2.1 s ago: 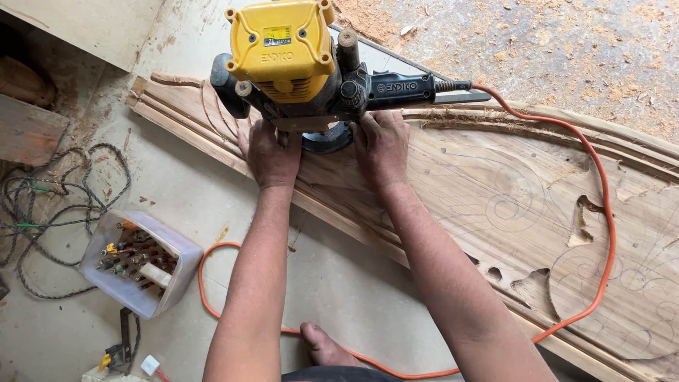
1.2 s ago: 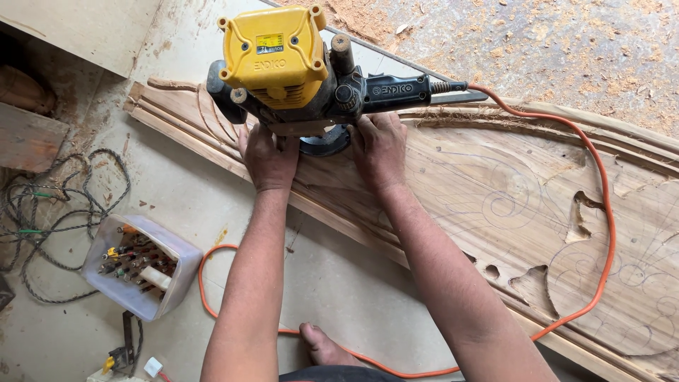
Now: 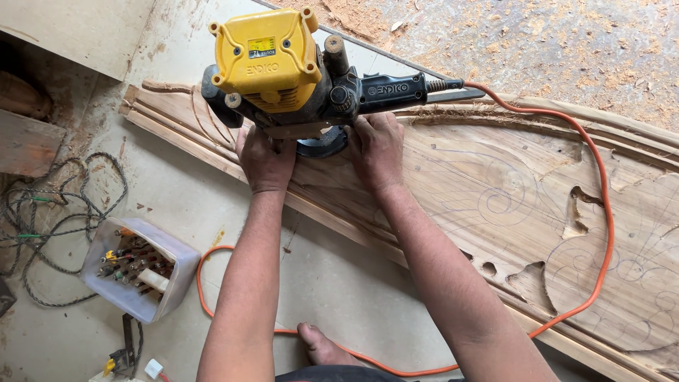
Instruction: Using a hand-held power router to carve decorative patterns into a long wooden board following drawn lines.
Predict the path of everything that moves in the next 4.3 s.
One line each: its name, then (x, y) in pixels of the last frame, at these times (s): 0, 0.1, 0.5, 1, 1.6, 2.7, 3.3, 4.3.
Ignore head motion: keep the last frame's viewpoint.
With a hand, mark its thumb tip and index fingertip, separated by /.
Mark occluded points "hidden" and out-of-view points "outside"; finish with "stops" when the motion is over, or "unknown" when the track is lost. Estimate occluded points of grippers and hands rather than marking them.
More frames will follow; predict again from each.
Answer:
right hand: (346, 128)/(350, 121) (346, 127)/(350, 120) (346, 127)/(349, 118) (345, 127)/(347, 119) (347, 128)/(351, 122) (360, 123)/(361, 114) stops

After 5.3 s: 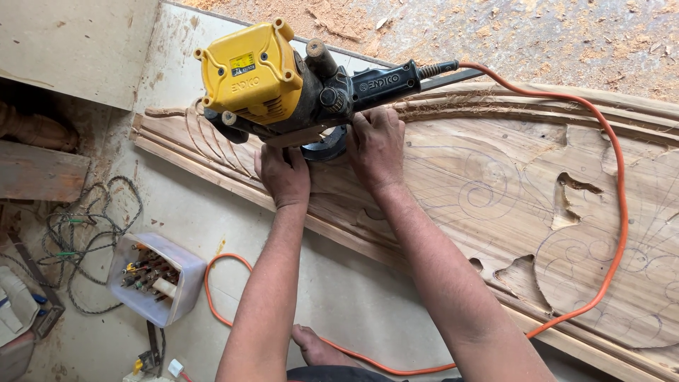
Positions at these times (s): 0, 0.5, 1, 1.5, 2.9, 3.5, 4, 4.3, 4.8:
yellow and black power router with orange cord: (283, 97) (285, 95) (290, 94) (295, 92) (307, 88) (320, 87) (289, 90) (294, 84) (292, 81)
left hand: (294, 145)/(287, 139) (295, 142)/(287, 138) (298, 142)/(288, 136) (300, 142)/(287, 134) (313, 139)/(297, 127) (319, 140)/(300, 125) (307, 139)/(288, 129) (299, 136)/(284, 128) (296, 137)/(283, 124)
right hand: (349, 126)/(351, 121) (350, 128)/(351, 120) (353, 130)/(355, 122) (358, 130)/(360, 122) (370, 126)/(371, 117) (402, 99)/(410, 63) (366, 51)/(358, 46) (364, 42)/(355, 41) (384, 56)/(356, 34)

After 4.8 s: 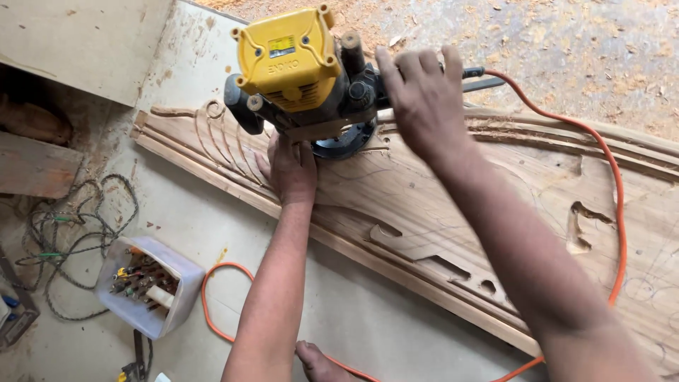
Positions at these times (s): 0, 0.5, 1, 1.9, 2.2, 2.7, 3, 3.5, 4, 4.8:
right hand: (408, 72)/(385, 49) (363, 132)/(375, 123) (357, 128)/(368, 124) (357, 128)/(365, 125) (359, 129)/(365, 121) (361, 129)/(367, 121) (362, 129)/(372, 125) (364, 129)/(369, 118) (366, 129)/(371, 121) (370, 130)/(372, 115)

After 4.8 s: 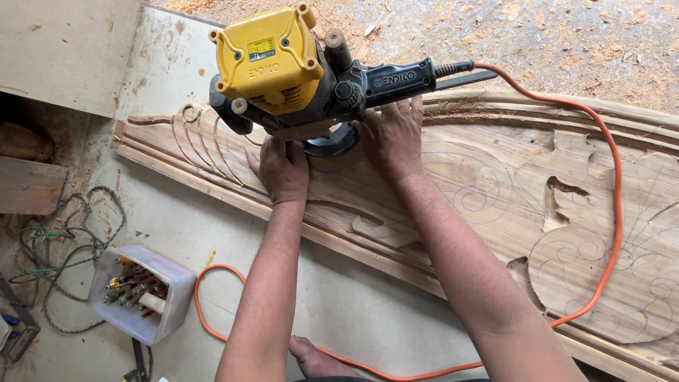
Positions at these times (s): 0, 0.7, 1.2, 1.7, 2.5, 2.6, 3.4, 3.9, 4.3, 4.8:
right hand: (354, 122)/(355, 106) (355, 122)/(359, 110) (357, 124)/(363, 113) (358, 123)/(362, 110) (360, 125)/(363, 111) (360, 124)/(364, 113) (360, 125)/(368, 119) stops

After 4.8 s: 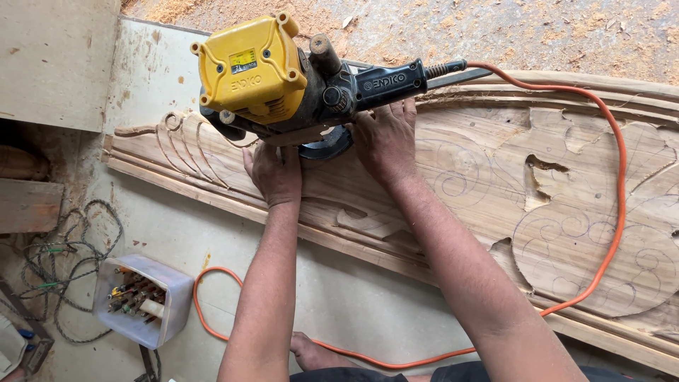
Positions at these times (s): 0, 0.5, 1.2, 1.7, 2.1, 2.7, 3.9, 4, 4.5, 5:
yellow and black power router with orange cord: (284, 95) (287, 99) (288, 100) (291, 101) (293, 102) (295, 105) (301, 110) stops
left hand: (290, 139)/(283, 137) (292, 140)/(285, 141) (294, 141)/(288, 146) (297, 139)/(290, 145) (298, 139)/(291, 149) (301, 141)/(290, 150) (307, 145)/(293, 149) (308, 146)/(292, 147) (311, 146)/(295, 150) (311, 147)/(296, 153)
right hand: (347, 125)/(353, 119) (349, 124)/(353, 115) (353, 124)/(353, 111) (354, 124)/(357, 112) (357, 127)/(362, 122) (358, 128)/(359, 112) (364, 134)/(362, 122) (365, 136)/(366, 129) stops

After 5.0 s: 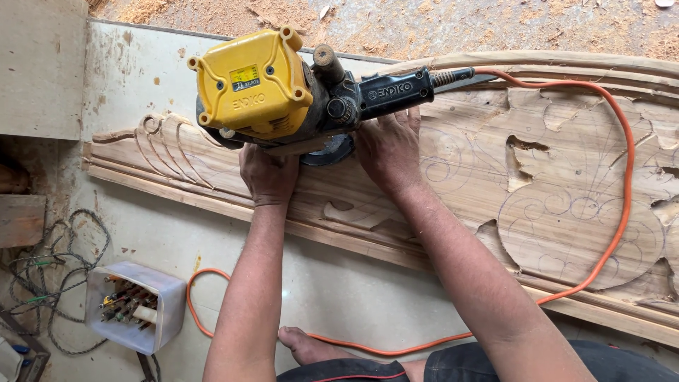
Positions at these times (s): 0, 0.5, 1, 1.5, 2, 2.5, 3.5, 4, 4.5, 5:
yellow and black power router with orange cord: (285, 108) (288, 109) (300, 110) (434, 105) (381, 93) (282, 138) (298, 129) (361, 151) (361, 136) (365, 125)
left hand: (295, 143)/(279, 150) (294, 143)/(279, 150) (302, 145)/(281, 143) (374, 150)/(360, 136) (326, 152)/(317, 148) (277, 177)/(262, 179) (310, 161)/(292, 158) (337, 186)/(323, 178) (328, 178)/(313, 174) (317, 182)/(305, 177)
right hand: (352, 132)/(352, 122) (353, 130)/(349, 112) (358, 136)/(359, 126) (438, 158)/(452, 152) (401, 140)/(413, 122) (393, 159)/(387, 151) (445, 308)/(441, 290) (445, 313)/(443, 297) (452, 239)/(465, 209) (425, 140)/(442, 124)

